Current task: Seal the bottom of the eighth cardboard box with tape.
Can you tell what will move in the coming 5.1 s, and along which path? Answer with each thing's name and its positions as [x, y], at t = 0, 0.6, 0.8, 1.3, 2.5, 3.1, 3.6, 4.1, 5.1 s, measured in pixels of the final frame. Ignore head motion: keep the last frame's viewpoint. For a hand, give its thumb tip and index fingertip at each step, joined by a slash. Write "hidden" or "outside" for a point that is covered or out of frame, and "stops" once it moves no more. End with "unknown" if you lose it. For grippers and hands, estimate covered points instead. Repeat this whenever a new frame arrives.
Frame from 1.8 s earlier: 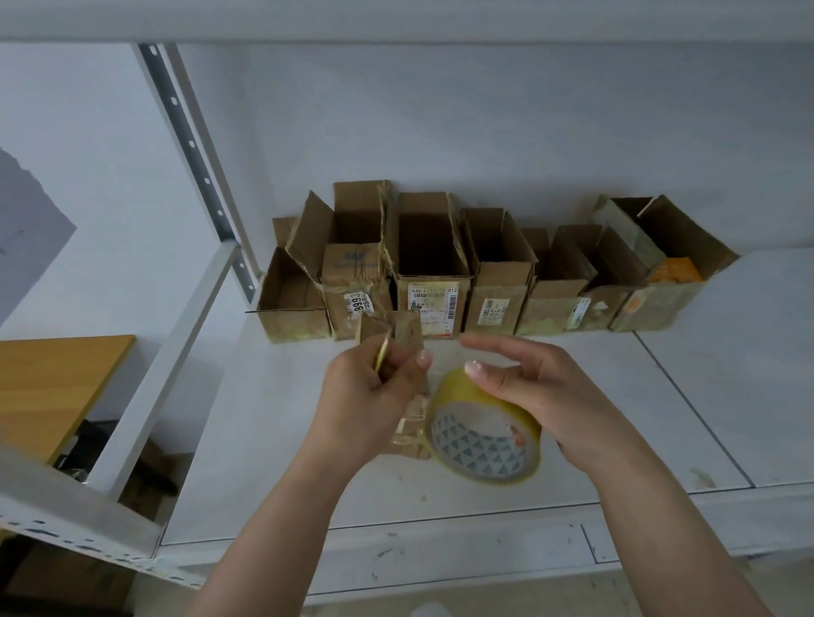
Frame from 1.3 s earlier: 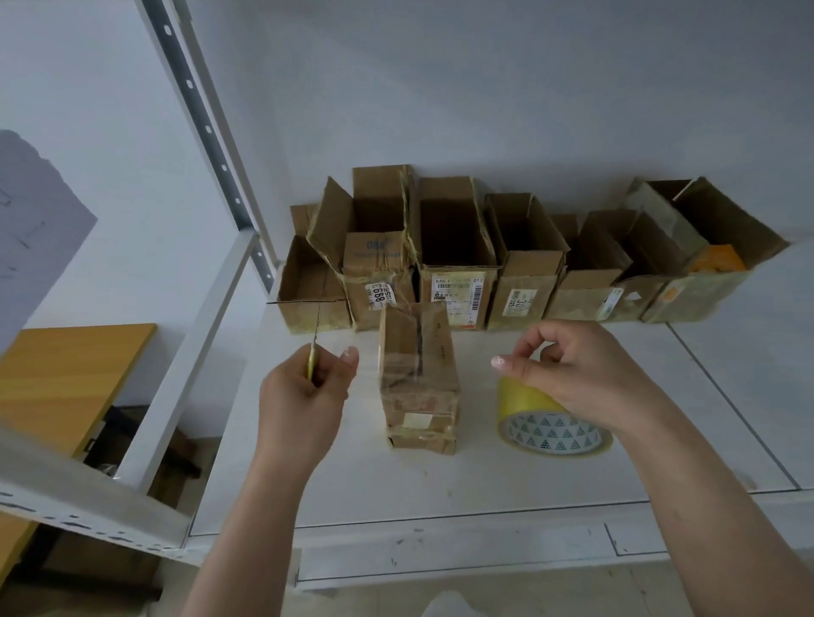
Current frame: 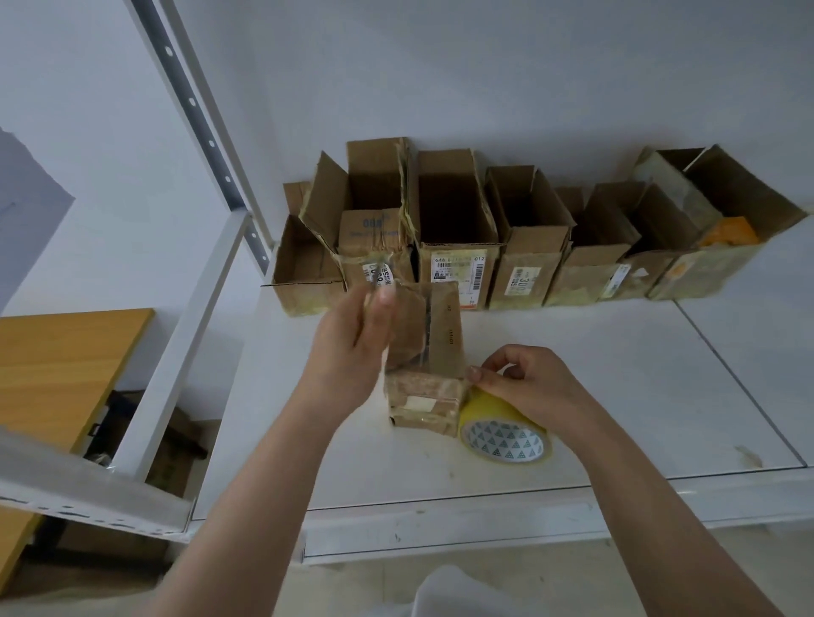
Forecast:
small brown cardboard box printed 'moody': [425, 356] [430, 371] [429, 370] [431, 374] [438, 368] [441, 371] [431, 361] [431, 361] [398, 358]
roll of yellowish clear tape: [504, 426] [525, 432] [539, 418] [589, 434] [574, 460] [593, 449] [592, 402] [578, 368] [505, 426]
yellow utility knife: [371, 305] [450, 305] [449, 300] [481, 364] [466, 326] [465, 323] [486, 330] [375, 287] [352, 375]
left hand: [390, 285]/[390, 321] [469, 300]/[454, 339] [460, 301]/[453, 333] [484, 362]/[451, 387] [487, 347]/[448, 347] [479, 341]/[450, 344] [536, 345]/[527, 361] [415, 283]/[429, 299] [397, 375]/[384, 339]
right hand: [462, 365]/[475, 375] [473, 394]/[473, 377] [491, 379]/[490, 384] [510, 368]/[516, 379] [508, 369]/[515, 398] [542, 359]/[549, 391] [544, 321]/[538, 337] [578, 322]/[583, 305] [412, 382]/[426, 326]

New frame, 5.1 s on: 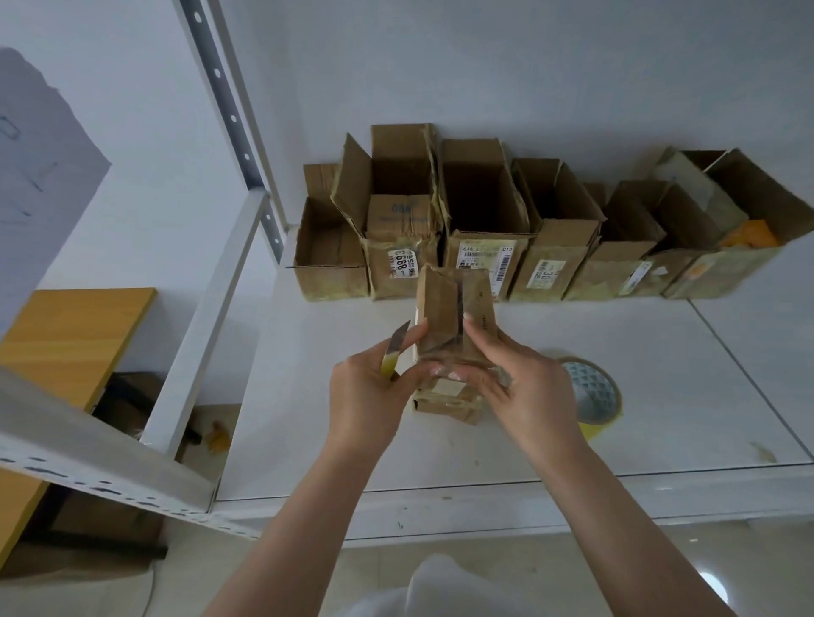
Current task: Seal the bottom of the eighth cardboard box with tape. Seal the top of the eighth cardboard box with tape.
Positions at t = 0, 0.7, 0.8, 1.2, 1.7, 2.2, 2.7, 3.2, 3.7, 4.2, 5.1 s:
small brown cardboard box printed 'moody': [453, 341] [436, 359] [442, 364] [447, 362] [452, 371] [465, 363] [444, 354] [406, 358] [422, 354] [432, 368] [442, 354]
yellow utility knife: [390, 359] [384, 338] [392, 345] [382, 350] [373, 342] [395, 345] [390, 365] [349, 384] [322, 366] [357, 331] [387, 307]
left hand: [436, 360]/[425, 324] [418, 304]/[416, 279] [428, 317]/[425, 279] [420, 324]/[421, 306] [408, 312]/[416, 298] [435, 317]/[437, 303] [433, 351]/[430, 325] [423, 395]/[383, 325] [377, 361]/[336, 310] [382, 314]/[373, 292] [433, 301]/[415, 279]
right hand: [454, 367]/[464, 312] [464, 344]/[467, 293] [468, 343]/[466, 292] [484, 336]/[501, 315] [562, 314]/[501, 329] [506, 304]/[503, 272] [469, 355]/[475, 318] [440, 284]/[449, 250] [491, 262]/[484, 263] [456, 333]/[488, 363] [573, 404]/[590, 410]

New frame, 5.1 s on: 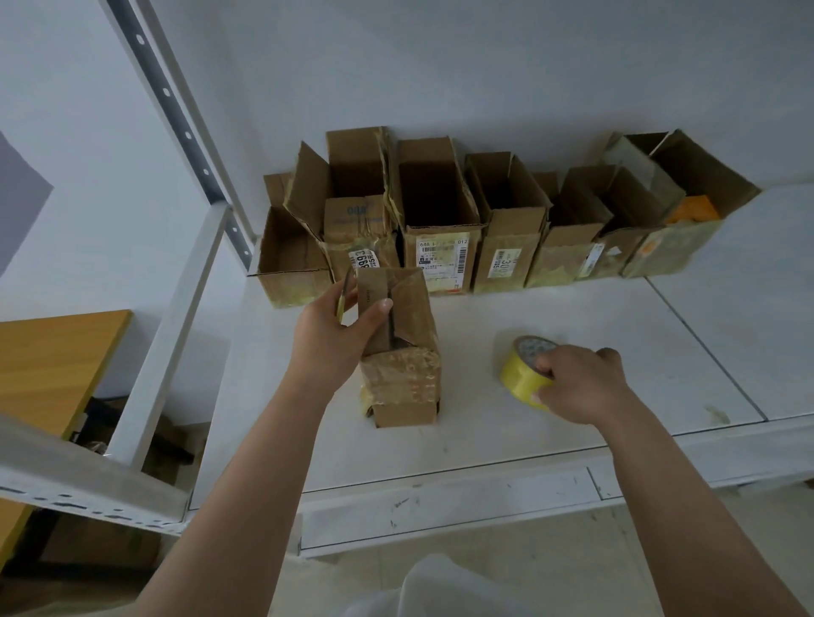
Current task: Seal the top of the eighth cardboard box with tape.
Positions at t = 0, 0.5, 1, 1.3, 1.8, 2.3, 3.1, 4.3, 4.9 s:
small brown cardboard box printed 'moody': [399, 346] [400, 368] [400, 368] [400, 368] [400, 368] [400, 368] [417, 360] [429, 349] [432, 332]
roll of yellowish clear tape: [534, 371] [478, 298] [466, 315] [461, 315] [505, 374] [488, 377] [505, 399] [539, 399] [551, 390]
yellow utility knife: [342, 305] [382, 292] [395, 285] [363, 274] [311, 353] [327, 361] hidden [449, 334] [474, 364]
left hand: [385, 296]/[369, 277] [432, 257]/[420, 308] [438, 269]/[406, 306] [395, 248]/[372, 299] [333, 323]/[339, 362] [347, 335]/[354, 377] [388, 371]/[407, 400] [454, 330]/[444, 347] [474, 356]/[456, 381]
right hand: [534, 385]/[547, 388] [466, 320]/[476, 320] [447, 321]/[447, 320] [450, 281]/[442, 296] [439, 325]/[473, 335] [437, 337]/[464, 347] [462, 369]/[480, 373] [488, 366]/[494, 368] [494, 359]/[499, 353]

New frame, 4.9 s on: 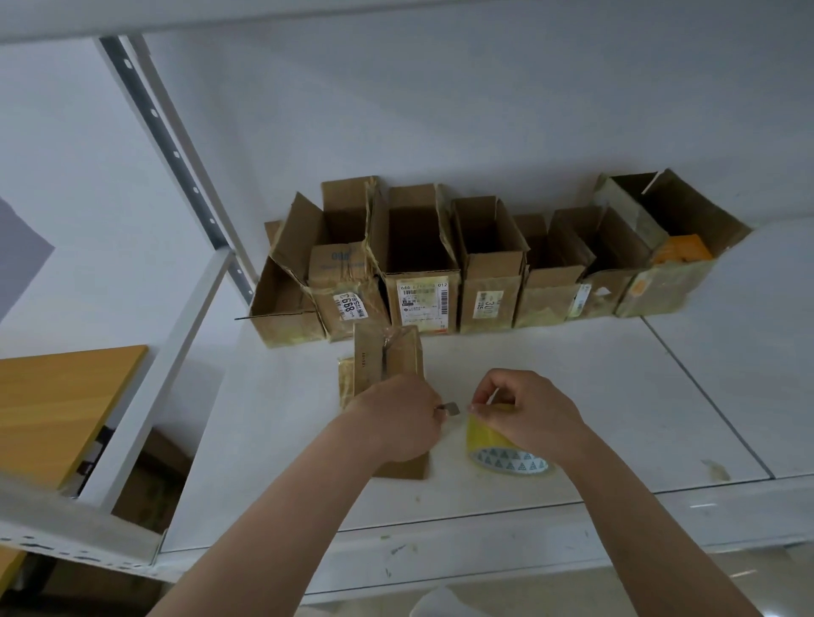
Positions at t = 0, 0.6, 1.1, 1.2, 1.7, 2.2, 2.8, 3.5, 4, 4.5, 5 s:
small brown cardboard box printed 'moody': [385, 382] [390, 384] [382, 383] [386, 385] [398, 384] [399, 385] [399, 385] [387, 386] [368, 407] [373, 405] [351, 436]
roll of yellowish clear tape: [509, 443] [502, 457] [522, 466] [525, 452] [511, 430] [503, 395] [506, 395] [502, 409] stops
yellow utility knife: [441, 411] [426, 372] [413, 365] [422, 367] [430, 347] [452, 369] [355, 347] [344, 418] [328, 420] [333, 424] [313, 410]
left hand: [442, 402]/[422, 429] [442, 386]/[418, 386] [418, 385]/[401, 389] [431, 393]/[409, 384] [465, 354]/[434, 344] [490, 368]/[487, 394] [381, 336]/[394, 340] [392, 411]/[370, 350] [380, 430]/[359, 357] [383, 436]/[362, 359] [339, 373]/[353, 339]
right hand: [463, 406]/[468, 399] [468, 406]/[476, 415] [501, 406]/[500, 409] [503, 392]/[505, 400] [499, 377]/[501, 383] [495, 351]/[499, 355] [501, 400]/[498, 382] [425, 401]/[419, 353] [382, 431]/[402, 353] [396, 420]/[411, 347] [383, 402]/[400, 344]

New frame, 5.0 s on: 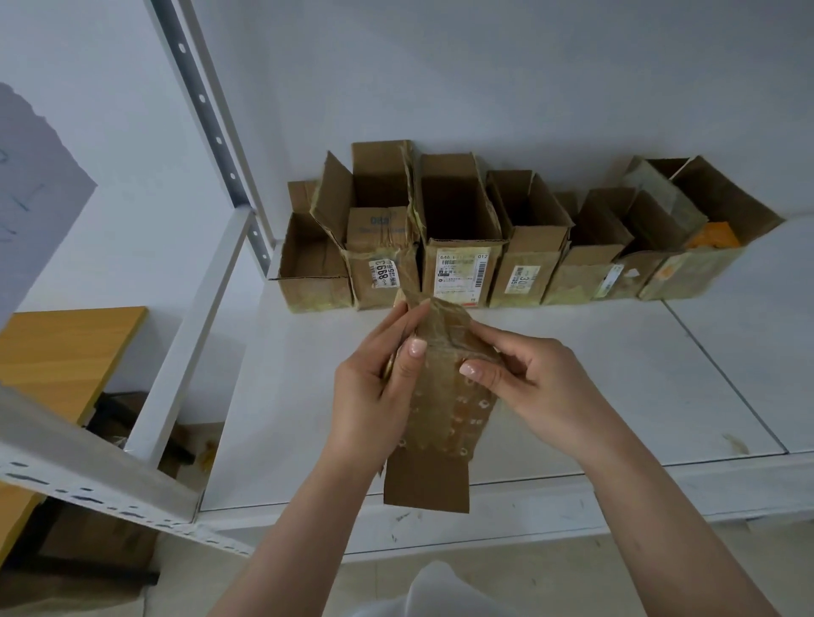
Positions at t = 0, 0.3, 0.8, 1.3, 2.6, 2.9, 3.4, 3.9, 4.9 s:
small brown cardboard box printed 'moody': [438, 394] [440, 395] [428, 395] [445, 388] [432, 378] [430, 377] [435, 375] [431, 372] [436, 345]
yellow utility knife: [388, 369] [396, 361] [368, 351] [386, 362] [386, 403] [384, 399] [377, 393] [336, 402] hidden
left hand: [421, 332]/[424, 301] [436, 344]/[433, 310] [395, 323]/[406, 312] [421, 332]/[421, 311] [437, 403]/[428, 369] [432, 401]/[423, 368] [434, 392]/[420, 360] [334, 418]/[329, 405] [414, 387]/[423, 382]
right hand: [466, 363]/[463, 310] [459, 356]/[462, 311] [513, 307]/[491, 359] [481, 338]/[461, 310] [455, 404]/[461, 347] [452, 404]/[478, 331] [461, 400]/[482, 332] [460, 369]/[488, 323] [504, 357]/[493, 321]

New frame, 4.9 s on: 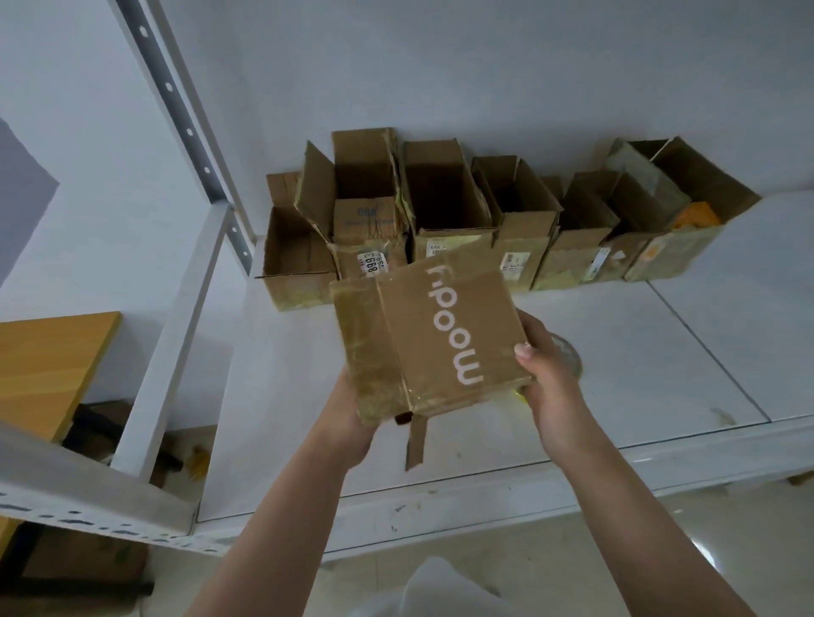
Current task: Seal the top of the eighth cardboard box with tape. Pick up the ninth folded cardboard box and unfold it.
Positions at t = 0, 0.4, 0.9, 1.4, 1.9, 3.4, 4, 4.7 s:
small brown cardboard box printed 'moody': [435, 337] [458, 350] [538, 311] outside outside [753, 215] [763, 220] [763, 220]
left hand: [415, 381]/[423, 376] [407, 388]/[406, 385] [499, 296]/[504, 273] [750, 271]/[728, 237] outside/[775, 248] [696, 232]/[696, 222] [704, 302]/[694, 292] [773, 330]/[768, 321]
right hand: [506, 346]/[491, 311] [522, 313]/[512, 298] [630, 310]/[634, 296] outside outside [777, 223]/[780, 221] [779, 275]/[804, 249] outside

